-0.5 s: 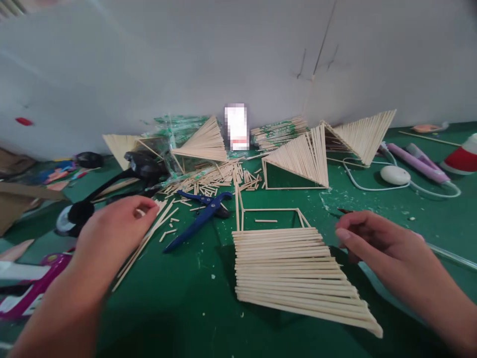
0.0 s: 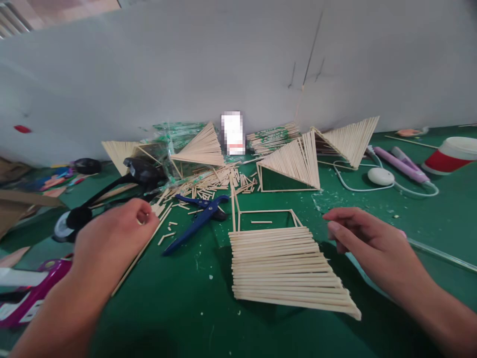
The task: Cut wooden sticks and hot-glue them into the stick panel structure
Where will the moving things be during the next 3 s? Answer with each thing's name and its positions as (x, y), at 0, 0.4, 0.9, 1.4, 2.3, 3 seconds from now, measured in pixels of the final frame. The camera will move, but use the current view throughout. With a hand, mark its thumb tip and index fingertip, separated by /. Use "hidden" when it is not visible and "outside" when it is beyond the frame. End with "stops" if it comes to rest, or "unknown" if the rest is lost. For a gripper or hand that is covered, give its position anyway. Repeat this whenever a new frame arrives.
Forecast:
single wooden stick: (155, 212) (251, 211) (256, 227) stops
left hand: (154, 214)/(150, 218) (236, 220)/(249, 211) (280, 240)/(289, 228) (225, 231)/(230, 225) stops
right hand: (329, 223)/(325, 221) (321, 222)/(316, 215) (317, 223)/(314, 225) (311, 218)/(307, 220) (312, 224)/(304, 225) (310, 225)/(304, 225)

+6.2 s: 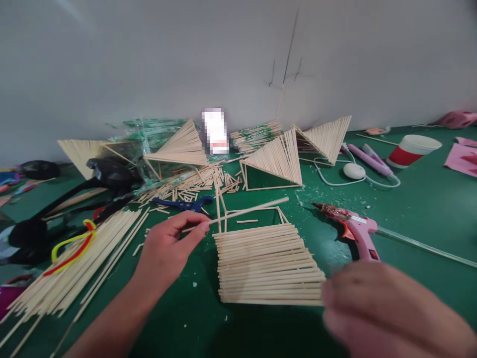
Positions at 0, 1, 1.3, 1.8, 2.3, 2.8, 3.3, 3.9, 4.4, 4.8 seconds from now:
single wooden stick: (236, 214) (238, 219) (240, 220) (242, 222) (230, 218) (228, 264) (238, 269) (242, 266) (241, 266) (248, 261)
left hand: (209, 223)/(210, 222) (206, 232)/(207, 227) (208, 233)/(208, 229) (207, 233)/(207, 229) (200, 230)/(200, 227) (206, 269)/(214, 271) (216, 273)/(227, 275) (219, 270)/(231, 271) (221, 270)/(231, 269) (187, 231)/(179, 196)
right hand: (354, 326)/(322, 323) (299, 232)/(293, 215) (299, 232)/(293, 215) (305, 227)/(299, 209) outside (231, 289)/(228, 261) (233, 273)/(243, 281) (237, 267)/(245, 276) (236, 268)/(245, 277) (241, 261)/(252, 271)

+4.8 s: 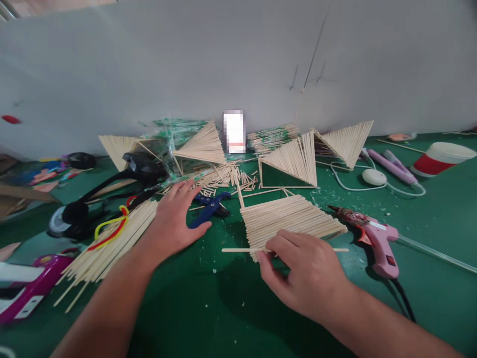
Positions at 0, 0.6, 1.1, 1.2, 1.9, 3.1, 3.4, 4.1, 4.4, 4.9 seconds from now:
single wooden stick: (268, 251) (274, 249) (288, 258) (283, 258) (270, 255) (256, 258) (258, 252) (258, 247) stops
blue cutter pliers: (206, 209) (198, 192) (236, 240) (245, 248) (257, 255) (252, 262) (251, 258) stops
left hand: (209, 221)/(203, 189) (195, 209)/(197, 180) (231, 242)/(237, 209) (241, 249)/(242, 212) (247, 257)/(249, 223) (236, 256)/(237, 241) (236, 255)/(241, 239) (236, 260)/(241, 242) (233, 259)/(237, 244) (238, 260)/(243, 242)
right hand: (263, 250)/(272, 260) (272, 252)/(275, 261) (291, 259)/(291, 262) (283, 261)/(282, 263) (277, 262)/(276, 269) (265, 265)/(273, 286) (270, 262)/(285, 282) (269, 254)/(271, 270) (264, 257)/(275, 273) (267, 258)/(277, 275)

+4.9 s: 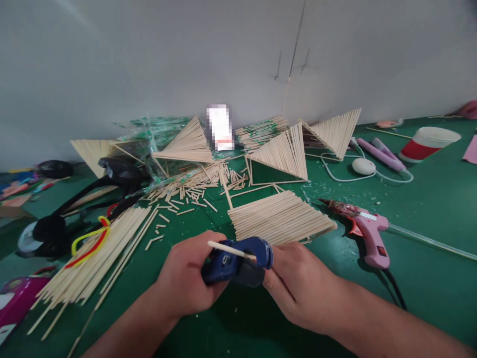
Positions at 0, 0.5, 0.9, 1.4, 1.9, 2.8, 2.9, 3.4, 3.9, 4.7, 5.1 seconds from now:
single wooden stick: (246, 256) (245, 250) (245, 250) (245, 249) (241, 259) (244, 249) (244, 250) (246, 248) (280, 257) (242, 261) (245, 255)
blue cutter pliers: (238, 262) (238, 257) (237, 258) (236, 258) (235, 266) (235, 258) (235, 257) (236, 257) (209, 236) (200, 213) (198, 215)
left hand: (227, 267)/(231, 248) (224, 266)/(229, 254) (224, 265)/(231, 250) (222, 267)/(224, 258) (221, 269)/(224, 256) (220, 266)/(224, 255) (222, 264)/(226, 247) (220, 268)/(225, 257) (206, 240)/(205, 212) (206, 219)/(196, 200) (220, 253)/(217, 241)
right hand: (253, 266)/(265, 284) (252, 261)/(266, 281) (256, 260)/(259, 276) (256, 260)/(261, 275) (250, 271)/(260, 310) (254, 260)/(264, 281) (254, 260)/(262, 280) (256, 260)/(263, 277) (257, 265)/(258, 261) (252, 262)/(252, 275) (256, 260)/(254, 271)

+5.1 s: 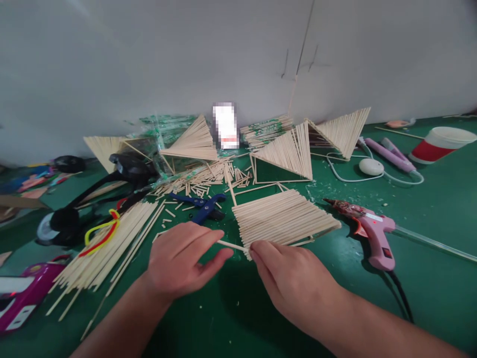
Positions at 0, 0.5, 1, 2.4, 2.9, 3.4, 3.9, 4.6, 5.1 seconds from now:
single wooden stick: (247, 251) (248, 243) (242, 271) (246, 297) (246, 295) (247, 297) (247, 296) (249, 255) (247, 255)
left hand: (223, 248)/(221, 236) (228, 249)/(220, 253) (161, 193)/(189, 198) (242, 235)/(243, 230) (242, 236)/(247, 233) (240, 237)/(242, 236) (242, 234)/(244, 231) (237, 229)/(237, 233) (232, 234)/(229, 240)
right hand: (259, 256)/(256, 267) (259, 253)/(256, 259) (248, 276)/(249, 287) (247, 299)/(239, 290) (247, 298)/(242, 291) (249, 302)/(245, 293) (248, 297)/(245, 292) (252, 257)/(255, 267) (251, 257)/(254, 268)

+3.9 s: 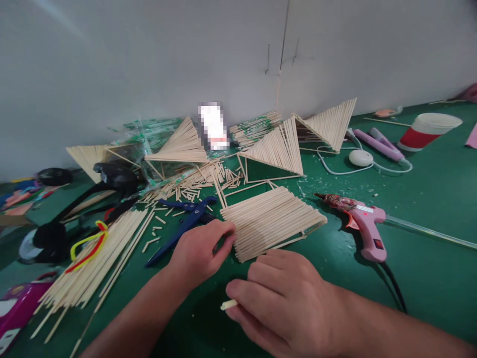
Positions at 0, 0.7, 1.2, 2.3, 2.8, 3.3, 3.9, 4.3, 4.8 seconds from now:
single wooden stick: (232, 304) (237, 259) stops
left hand: (232, 237)/(235, 233) (226, 232)/(227, 236) (221, 238)/(219, 244) (209, 231)/(211, 232) (230, 234)/(225, 223) (218, 230)/(217, 235) (228, 229)/(231, 219) (202, 214)/(201, 214) (213, 228)/(211, 212)
right hand: (231, 306)/(232, 299) (239, 261)/(244, 271) stops

